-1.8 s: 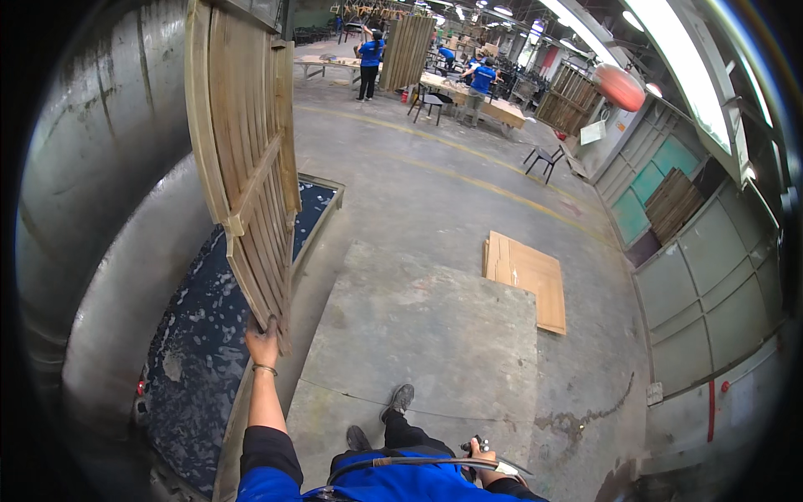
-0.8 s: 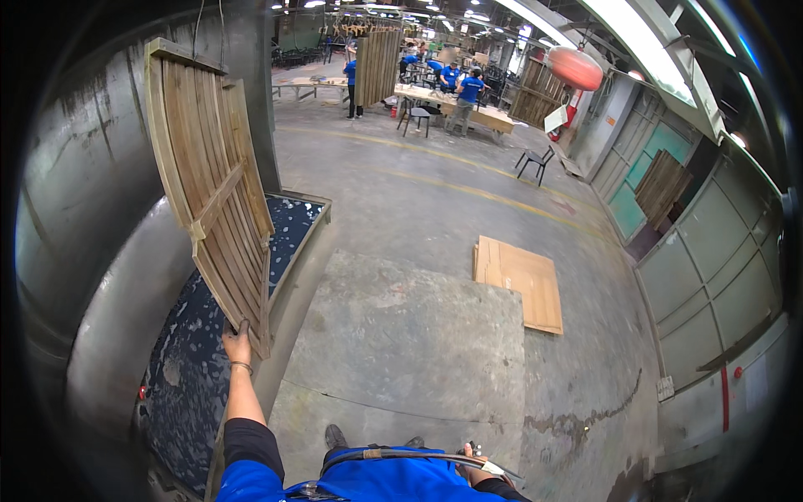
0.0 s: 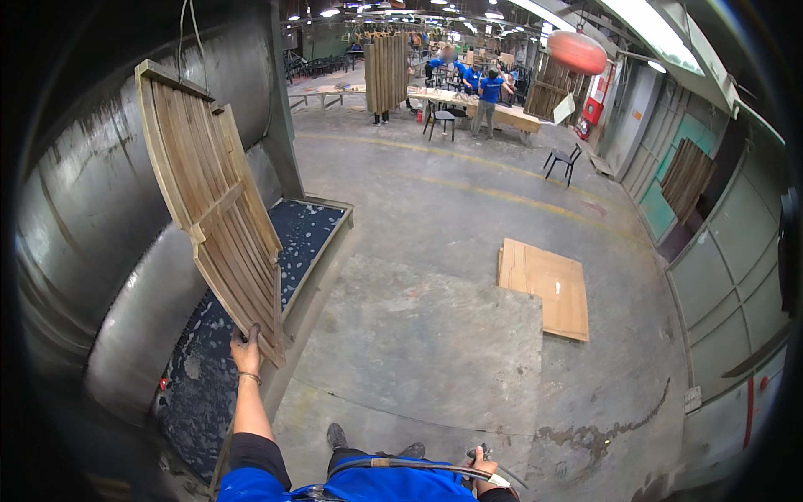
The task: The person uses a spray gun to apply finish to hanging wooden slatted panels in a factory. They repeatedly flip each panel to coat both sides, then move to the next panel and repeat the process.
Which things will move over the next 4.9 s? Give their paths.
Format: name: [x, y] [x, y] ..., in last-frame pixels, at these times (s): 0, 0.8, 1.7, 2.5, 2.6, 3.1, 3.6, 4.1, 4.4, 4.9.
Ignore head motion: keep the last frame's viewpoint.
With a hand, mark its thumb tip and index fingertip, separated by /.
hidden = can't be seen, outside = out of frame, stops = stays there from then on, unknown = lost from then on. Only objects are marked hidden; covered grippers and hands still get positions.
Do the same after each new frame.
wooden slatted panel: [220, 211] [273, 239] [373, 293] [373, 298] [368, 295] [245, 240] [207, 242] stops
metal spray gun with hose: [481, 454] [473, 428] [489, 429] [468, 391] [473, 402] [492, 430] [485, 363] [400, 280] [369, 263] [363, 256]
left hand: [255, 326]/[246, 321] [274, 335]/[280, 325] [365, 292]/[355, 275] [373, 329]/[343, 302] [357, 333]/[336, 309] [296, 315]/[270, 317] [244, 362]/[245, 358] [235, 382]/[224, 369] [232, 385]/[220, 368] [233, 388]/[222, 369]
right hand: [478, 446]/[473, 456] [476, 424]/[464, 436] [518, 429]/[483, 445] [482, 389]/[460, 395] [487, 400]/[465, 410] [524, 433]/[493, 449] [507, 361]/[484, 380] [439, 261]/[407, 292] [406, 233]/[377, 268] [392, 229]/[372, 267]

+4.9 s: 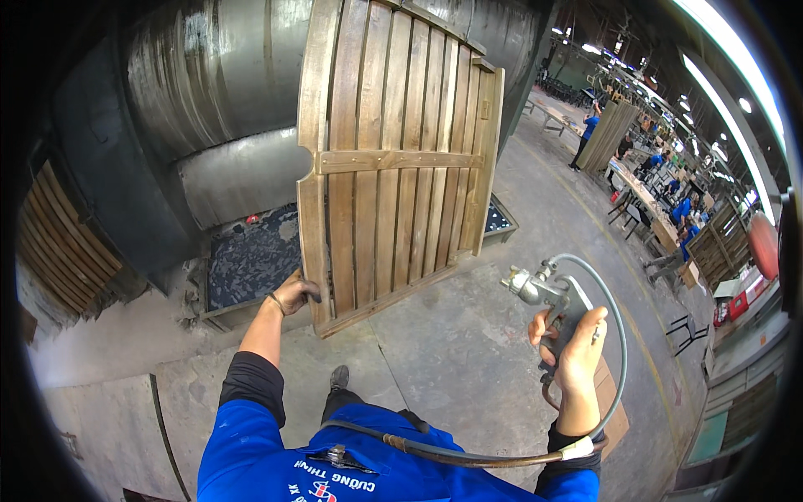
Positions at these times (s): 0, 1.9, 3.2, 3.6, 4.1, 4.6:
wooden slatted panel: [397, 161] [398, 162] [377, 122] [372, 126] [375, 126] [373, 115]
metal spray gun with hose: [555, 299] [532, 143] [537, 191] [528, 211] [519, 199] [493, 200]
left hand: [315, 290]/[320, 267] [322, 276]/[316, 268] [265, 97]/[251, 98] [271, 87]/[254, 91] [275, 86]/[262, 89] [279, 87]/[267, 89]
right hand: [600, 299]/[550, 313] [551, 117]/[540, 153] [542, 190]/[533, 209] [535, 211]/[524, 226] [528, 199]/[514, 216] [501, 201]/[489, 221]

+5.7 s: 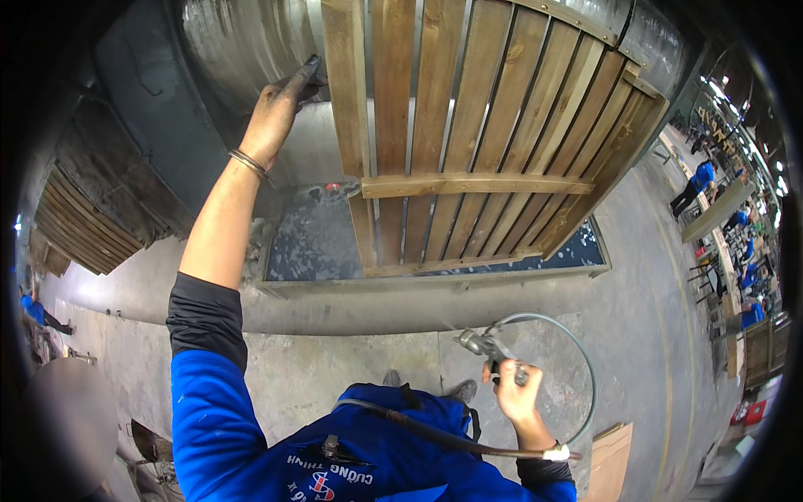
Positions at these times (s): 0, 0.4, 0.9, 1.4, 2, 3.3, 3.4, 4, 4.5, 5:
wooden slatted panel: [470, 157] [476, 160] [476, 147] [464, 128] [462, 134] [455, 136] stops
metal spray gun with hose: [492, 350] [550, 358] [566, 384] [645, 369] [661, 341] [660, 330] [697, 312] [514, 395] [223, 261] [154, 109]
left hand: [307, 67]/[324, 81] [302, 71]/[321, 70] [300, 74]/[303, 65] [302, 88]/[287, 74] [305, 100]/[289, 77] [358, 447]/[349, 449] [361, 435]/[352, 434] [310, 420]/[307, 424] [300, 391]/[299, 394] [289, 406]/[291, 409]
right hand: [506, 360]/[492, 378] [554, 358]/[536, 377] [568, 390]/[547, 402] [648, 387]/[644, 364] [657, 363]/[663, 333] [637, 371]/[671, 300] [659, 369]/[706, 289] [424, 457]/[563, 340] [202, 309]/[260, 233] [149, 168]/[171, 59]

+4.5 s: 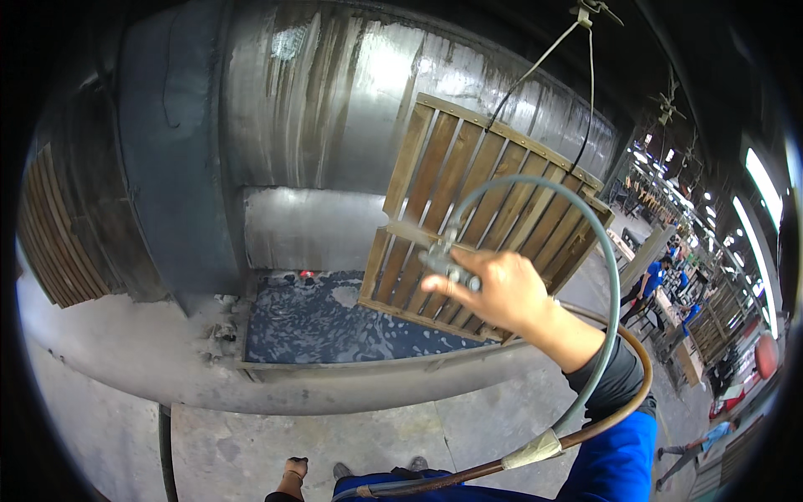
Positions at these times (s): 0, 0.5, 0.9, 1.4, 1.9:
wooden slatted panel: [477, 226] [477, 226] [477, 226] [477, 226] [440, 235]
metal spray gun with hose: [448, 264] [496, 182] [633, 265] [591, 376] [580, 395]
left hand: [308, 458]/[306, 462] [298, 474]/[298, 477] [293, 454]/[292, 457] [305, 331]/[299, 326] [333, 207]/[337, 204]
right hand: [432, 292]/[464, 253] [482, 201]/[508, 170] [623, 267]/[638, 258] [592, 380]/[580, 395] [589, 399]/[570, 407]

